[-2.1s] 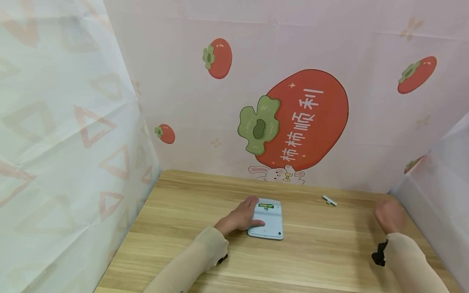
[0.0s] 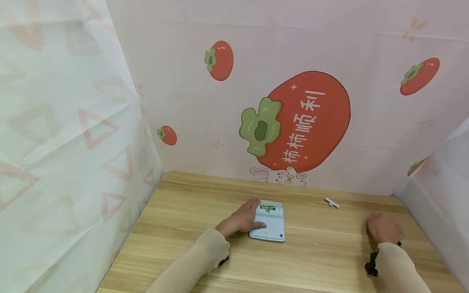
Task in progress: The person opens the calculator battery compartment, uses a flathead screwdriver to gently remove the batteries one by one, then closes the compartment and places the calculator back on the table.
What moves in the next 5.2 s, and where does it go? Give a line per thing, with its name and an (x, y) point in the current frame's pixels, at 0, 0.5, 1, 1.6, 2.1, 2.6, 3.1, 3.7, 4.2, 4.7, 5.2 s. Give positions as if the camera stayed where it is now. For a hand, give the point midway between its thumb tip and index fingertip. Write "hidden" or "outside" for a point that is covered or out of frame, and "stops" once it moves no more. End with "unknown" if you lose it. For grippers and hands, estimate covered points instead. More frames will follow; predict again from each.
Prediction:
yellow-handled screwdriver: (399, 243) (398, 241) (396, 240) hidden hidden hidden hidden (391, 236) stops
right hand: (380, 223) (380, 221) (385, 218) (385, 216) (380, 215) (370, 207) (362, 201) (348, 197) (332, 194) (316, 193) (303, 198)

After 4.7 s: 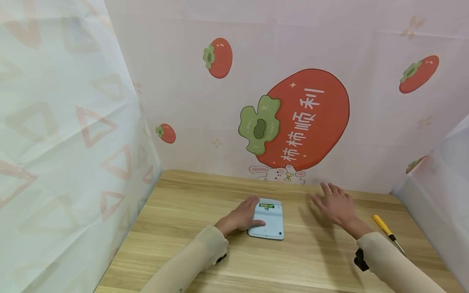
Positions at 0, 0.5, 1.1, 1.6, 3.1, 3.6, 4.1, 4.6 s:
right hand: (315, 191) (302, 196) (289, 200) (279, 199) (262, 206) stops

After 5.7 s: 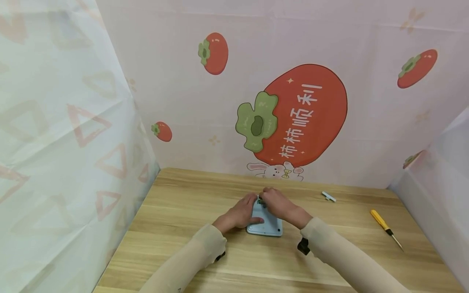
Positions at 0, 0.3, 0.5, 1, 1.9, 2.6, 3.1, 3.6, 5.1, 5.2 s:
green and gold battery: (262, 201) (262, 199) (262, 198) (267, 195) (271, 199) (276, 199) (284, 200) (291, 202) (311, 205) (313, 205)
right hand: (260, 202) (260, 200) (261, 199) (262, 198) (266, 197) (272, 197) (280, 197) (287, 200) (307, 204) (308, 204)

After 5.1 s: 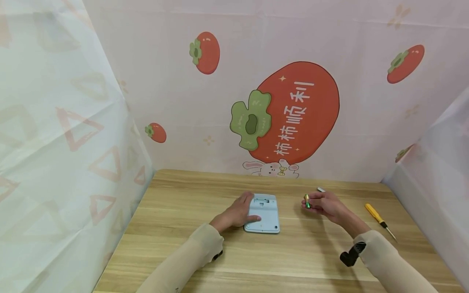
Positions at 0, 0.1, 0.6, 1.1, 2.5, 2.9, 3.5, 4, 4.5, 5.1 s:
green and gold battery: (307, 201) (309, 202) (315, 204) (323, 205) (345, 207) (349, 207) (353, 212) stops
right hand: (302, 200) (304, 201) (311, 203) (320, 205) (342, 207) (350, 210) (356, 215) stops

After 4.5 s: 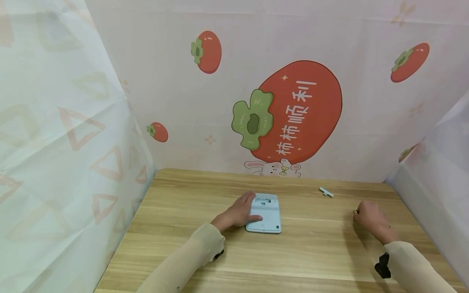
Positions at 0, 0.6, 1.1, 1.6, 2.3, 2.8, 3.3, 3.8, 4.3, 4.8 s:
right hand: (358, 216) (358, 216) (349, 205) (335, 199) (325, 195) stops

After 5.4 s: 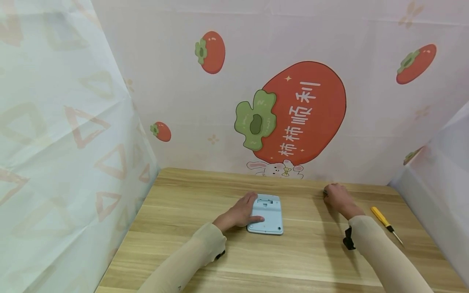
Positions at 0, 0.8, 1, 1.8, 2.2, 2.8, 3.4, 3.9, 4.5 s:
light blue battery cover: hidden (327, 192) (327, 191) (320, 196) (314, 195) (307, 195) (300, 195) (295, 195) (290, 196)
right hand: (326, 200) (328, 197) (324, 193) (319, 192) (314, 191) (306, 190) (299, 191) (293, 191) (288, 191)

